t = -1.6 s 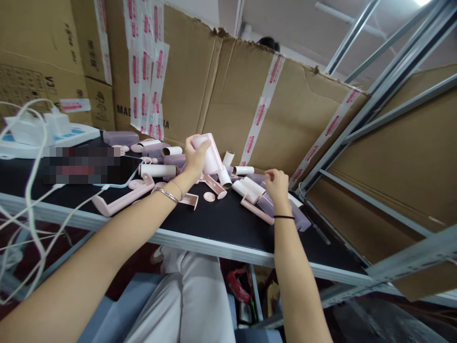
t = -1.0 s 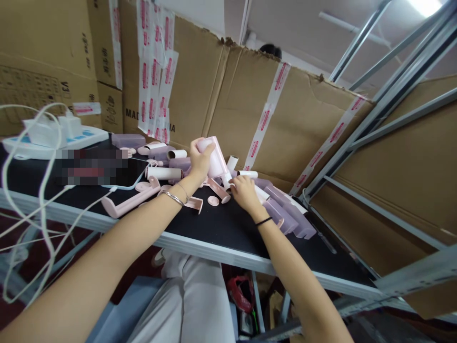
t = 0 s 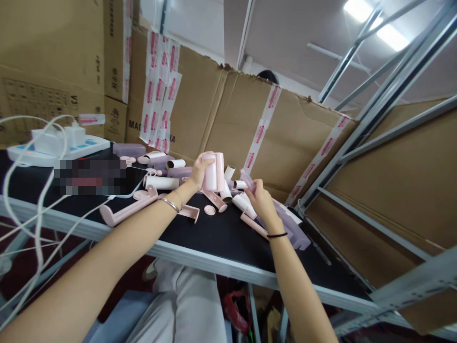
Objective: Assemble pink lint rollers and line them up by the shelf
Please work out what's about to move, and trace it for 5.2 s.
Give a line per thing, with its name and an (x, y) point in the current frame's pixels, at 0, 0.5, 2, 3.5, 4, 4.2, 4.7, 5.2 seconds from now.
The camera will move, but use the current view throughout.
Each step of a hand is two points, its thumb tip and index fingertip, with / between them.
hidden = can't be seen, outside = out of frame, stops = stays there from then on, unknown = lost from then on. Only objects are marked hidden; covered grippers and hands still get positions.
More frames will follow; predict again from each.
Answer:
pink lint roller head with cover: (213, 175) (220, 186) (220, 192) (237, 195) (246, 203) (246, 204) (247, 211) (244, 206)
purple handle with heart loop: (248, 180) (238, 194) (235, 201) (268, 197) (279, 184) stops
right hand: (247, 192)/(250, 187) (244, 202)/(241, 193) (243, 206)/(238, 202) (251, 191)/(243, 189) (262, 191)/(260, 196) (263, 190)/(260, 196) (268, 191)/(262, 195) (262, 191)/(262, 194)

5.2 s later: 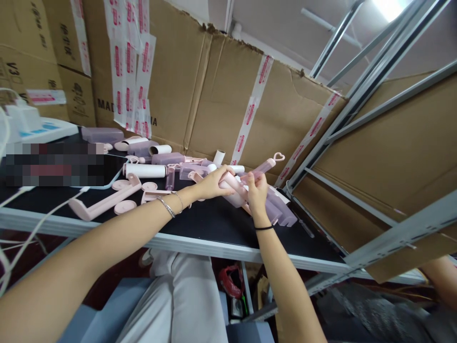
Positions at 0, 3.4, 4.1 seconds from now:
pink lint roller head with cover: (233, 190) (275, 183) (275, 183)
purple handle with heart loop: (265, 167) (284, 171) (284, 171)
left hand: (233, 192)/(233, 176) (202, 168)/(207, 166) (211, 180)/(216, 170)
right hand: (250, 173)/(250, 176) (274, 199)/(275, 195) (266, 148)/(272, 141)

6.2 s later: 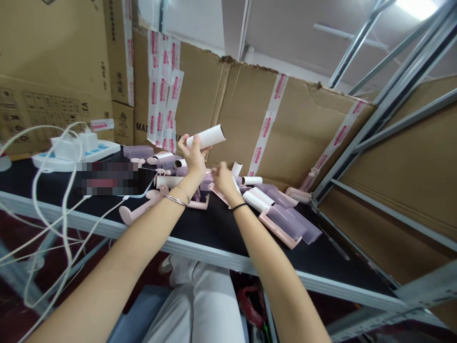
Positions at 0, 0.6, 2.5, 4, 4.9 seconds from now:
white adhesive roll: (206, 138) (240, 172) (234, 174) (229, 168) (218, 171)
pink roller frame: (219, 193) (219, 193) (248, 173) (239, 174) (229, 175)
left hand: (195, 135)/(190, 134) (235, 168)/(230, 163) (243, 184)/(229, 149) unknown
right hand: (223, 166)/(222, 164) (267, 173)/(252, 164) (243, 186)/(241, 185) (239, 173)/(235, 174) (224, 175)/(227, 183)

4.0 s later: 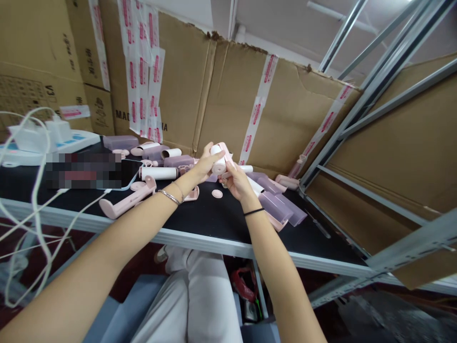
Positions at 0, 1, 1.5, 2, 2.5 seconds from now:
white adhesive roll: (217, 156) (206, 160) (207, 163) (207, 158) (206, 159)
pink roller frame: (224, 160) (216, 162) (217, 164) (215, 158) (214, 155)
right hand: (226, 160)/(223, 162) (212, 164)/(215, 171) (211, 163)/(215, 171) (214, 164)/(216, 173) (222, 162)/(218, 172)

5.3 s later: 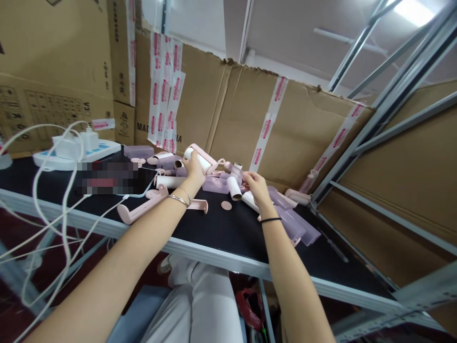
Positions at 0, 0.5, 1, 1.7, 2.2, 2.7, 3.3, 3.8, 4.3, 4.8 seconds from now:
white adhesive roll: (198, 160) (220, 170) (221, 174) (220, 175) (224, 176) (238, 167) (237, 169) (240, 167) stops
pink roller frame: (204, 156) (228, 170) (231, 175) (228, 177) (231, 180) (244, 172) (242, 175) (246, 172) (245, 177) (249, 170)
purple handle with heart loop: (234, 170) (263, 184) (241, 181) (237, 184) (237, 185) (248, 180) (248, 183) (250, 180) (249, 184) (253, 179)
translucent purple roller cover: (218, 185) hidden hidden hidden hidden (221, 184) (234, 157) (233, 161) (234, 165) (241, 168)
left hand: (196, 149)/(191, 153) (224, 161)/(218, 159) (230, 164)/(227, 159) (231, 169)/(229, 160) (234, 169)/(231, 161) (216, 190)/(218, 175) (220, 169)/(229, 152) (220, 170)/(236, 160) (223, 176)/(241, 171) (242, 189)/(243, 161)
right hand: (243, 175)/(243, 177) (280, 171)/(268, 175) (241, 186)/(237, 181) (240, 188)/(236, 181) (239, 188)/(235, 181) (251, 183)/(248, 178) (251, 183)/(246, 180) (254, 182)/(248, 178) (253, 185)/(247, 182) (256, 182)/(252, 176)

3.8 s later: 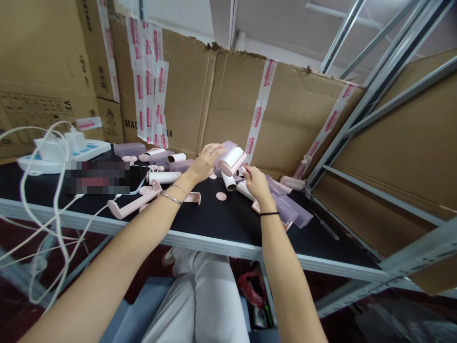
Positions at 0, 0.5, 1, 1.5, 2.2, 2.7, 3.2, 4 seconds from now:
white adhesive roll: (231, 158) (232, 163) (232, 160) (229, 163) hidden hidden (303, 191) (302, 191)
pink roller frame: (238, 163) (237, 168) (241, 161) (236, 166) hidden hidden (304, 189) (306, 189)
purple handle with heart loop: (243, 171) (242, 175) (246, 170) (264, 157) hidden hidden hidden (320, 197)
translucent purple roller cover: (224, 152) (225, 157) (232, 159) (226, 163) hidden hidden (304, 193) (302, 192)
left hand: (212, 163)/(226, 152) (215, 168)/(232, 162) (234, 180)/(234, 152) (235, 174)/(227, 153) (239, 192)/(247, 174) (237, 191)/(245, 174) stops
right hand: (246, 172)/(241, 169) (245, 176)/(240, 173) (248, 172)/(244, 166) (254, 163)/(258, 158) unknown

